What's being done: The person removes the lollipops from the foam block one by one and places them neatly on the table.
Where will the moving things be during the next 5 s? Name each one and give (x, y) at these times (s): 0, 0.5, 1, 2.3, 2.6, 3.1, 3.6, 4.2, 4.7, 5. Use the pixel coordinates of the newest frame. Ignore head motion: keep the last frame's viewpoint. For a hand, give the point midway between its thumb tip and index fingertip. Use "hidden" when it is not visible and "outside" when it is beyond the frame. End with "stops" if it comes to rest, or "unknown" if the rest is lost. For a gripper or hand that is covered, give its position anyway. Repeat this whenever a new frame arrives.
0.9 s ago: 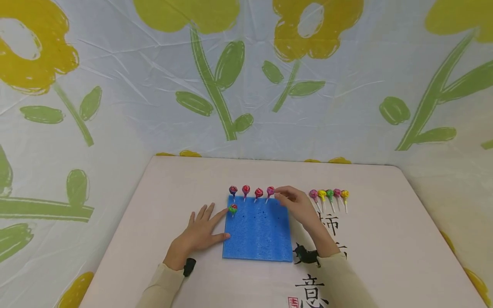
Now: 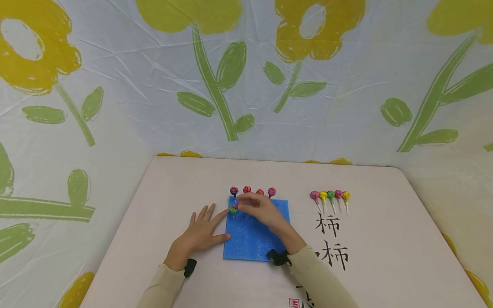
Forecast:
green lollipop: (234, 210) (233, 210) (233, 211) (308, 195) (339, 190) (359, 190) (355, 196) stops
right hand: (246, 203) (242, 208) (242, 208) (319, 192) (349, 188) (368, 187) (364, 192) (363, 193) (366, 192) (369, 192)

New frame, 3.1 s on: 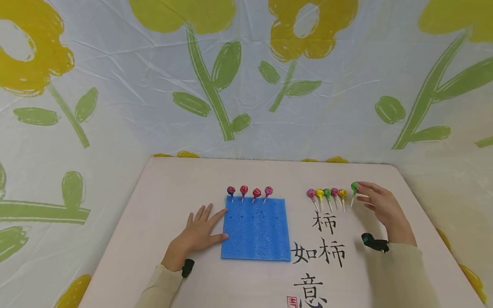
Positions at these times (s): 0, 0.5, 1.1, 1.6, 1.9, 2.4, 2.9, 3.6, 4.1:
right hand: (364, 185) (360, 190) (359, 191) (362, 190) (365, 190) (350, 178) (316, 181) (284, 186) (278, 190)

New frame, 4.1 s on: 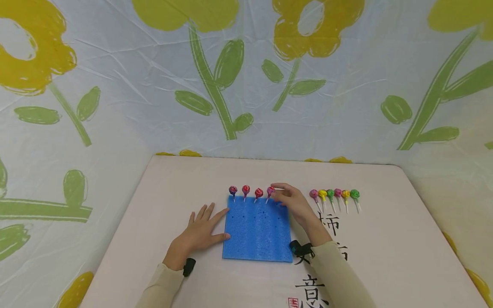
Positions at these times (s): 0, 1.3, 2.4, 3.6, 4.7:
pink lollipop: (270, 192) (288, 188) (326, 208) (326, 217) hidden
right hand: (280, 190) (297, 186) (335, 206) (334, 215) (325, 203)

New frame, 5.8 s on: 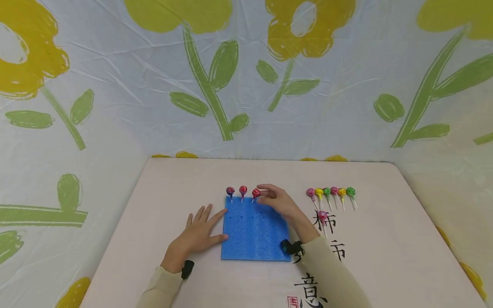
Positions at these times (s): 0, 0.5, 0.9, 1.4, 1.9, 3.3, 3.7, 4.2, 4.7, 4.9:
red lollipop: (256, 193) (255, 193) (255, 193) (258, 189) (272, 189) (335, 211) (331, 213) stops
right hand: (266, 193) (263, 197) (262, 197) (265, 193) (281, 193) (344, 216) (342, 218) (343, 220) (343, 218) (345, 215)

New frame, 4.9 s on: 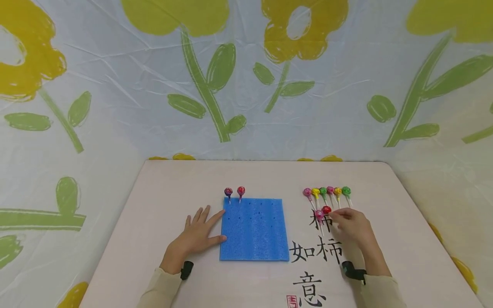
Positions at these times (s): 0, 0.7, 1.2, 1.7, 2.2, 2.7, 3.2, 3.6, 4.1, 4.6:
red and pink lollipop: (241, 191) (241, 191) (241, 191) (241, 191) (241, 191) (241, 190) (247, 186) (262, 182) (298, 182) (342, 190)
right hand: (341, 214) (305, 193) (271, 188) (255, 187) (250, 190) (250, 190) (255, 185) (272, 182) (307, 181) (349, 191)

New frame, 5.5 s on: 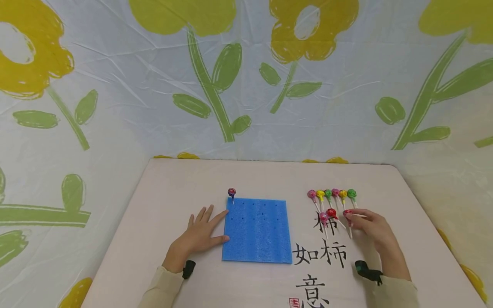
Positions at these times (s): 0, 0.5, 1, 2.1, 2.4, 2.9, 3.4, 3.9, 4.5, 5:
dark purple lollipop: (232, 192) (232, 192) (232, 192) (232, 192) (232, 192) (232, 192) (232, 192) (232, 192) (233, 189) (248, 185)
right hand: (356, 212) (350, 212) (350, 212) (314, 194) (292, 191) (259, 188) (245, 188) (240, 191) (240, 189) (255, 185)

